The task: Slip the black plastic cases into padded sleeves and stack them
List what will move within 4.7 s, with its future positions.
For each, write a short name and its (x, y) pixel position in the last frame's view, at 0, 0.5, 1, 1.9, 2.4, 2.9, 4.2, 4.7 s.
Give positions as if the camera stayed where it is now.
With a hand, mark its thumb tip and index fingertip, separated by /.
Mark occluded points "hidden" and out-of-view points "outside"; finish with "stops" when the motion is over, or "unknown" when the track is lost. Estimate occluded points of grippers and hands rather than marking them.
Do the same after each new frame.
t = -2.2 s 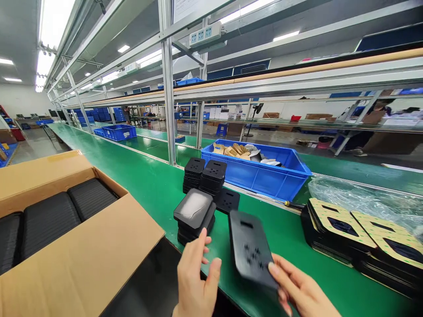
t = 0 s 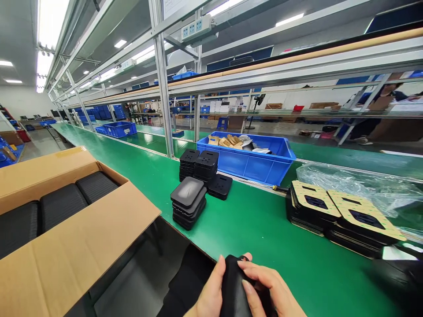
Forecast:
black plastic case: (238, 289) (245, 296) (242, 293) (247, 296) (249, 295) (243, 293) (232, 261) (239, 271)
black and white protective film: (238, 292) (243, 300) (242, 297) (246, 300) (248, 299) (243, 296) (240, 268) (249, 287)
left hand: (224, 255)/(254, 259) (235, 266)/(265, 280) (231, 261)/(258, 274) (235, 265)/(263, 275) (231, 259)/(256, 266) (227, 257)/(248, 256) (223, 281)/(227, 238) outside/(234, 245)

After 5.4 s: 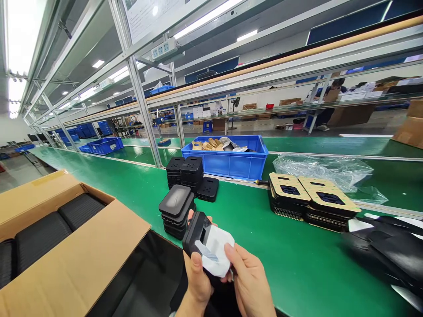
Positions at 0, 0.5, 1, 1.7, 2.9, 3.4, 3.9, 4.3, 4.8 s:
black plastic case: (202, 245) (207, 245) (212, 253) (217, 253) (222, 263) (217, 256) (222, 260) (224, 257) (212, 265)
black and white protective film: (217, 252) (219, 255) (224, 272) (225, 266) (238, 267) (234, 270) (231, 283) (228, 283) (220, 269)
right hand: (224, 242)/(215, 253) (240, 262)/(235, 251) (219, 263)/(219, 265) (225, 264)/(222, 271) (229, 272)/(227, 283) (241, 282)/(233, 302) (238, 267)/(232, 271) (236, 273)/(228, 281) (242, 288)/(232, 287)

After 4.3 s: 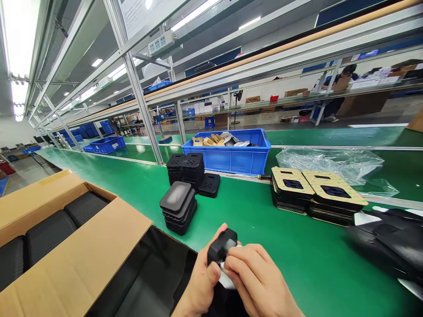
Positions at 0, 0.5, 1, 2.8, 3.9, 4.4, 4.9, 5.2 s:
black plastic case: (223, 252) (211, 259) (221, 263) (219, 269) (217, 267) (222, 221) (209, 181) (208, 181)
black and white protective film: (227, 276) (220, 263) (232, 264) hidden hidden hidden hidden hidden
left hand: (213, 264)/(224, 229) (214, 267)/(208, 222) (231, 285)/(220, 231) (211, 261)/(202, 219) (201, 240)/(214, 223) (194, 230)/(192, 214) (182, 209)/(163, 198) (179, 208)/(162, 195)
right hand: (234, 267)/(226, 275) (241, 281)/(231, 280) (221, 273)/(213, 276) unknown

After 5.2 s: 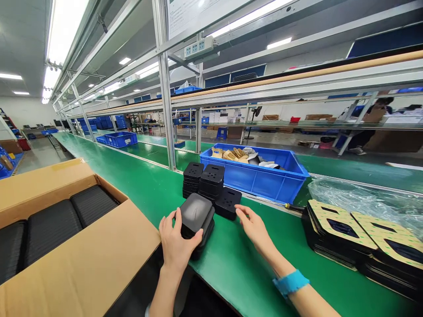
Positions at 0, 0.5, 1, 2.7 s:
black plastic case: (195, 215) (249, 300) outside (249, 316)
black and white protective film: (195, 212) (250, 301) outside outside
left hand: (197, 227)/(179, 208) (219, 281)/(221, 250) (245, 300)/(276, 304) (228, 289)/(237, 261)
right hand: (233, 206)/(233, 208) (271, 287)/(258, 264) outside/(269, 304) outside

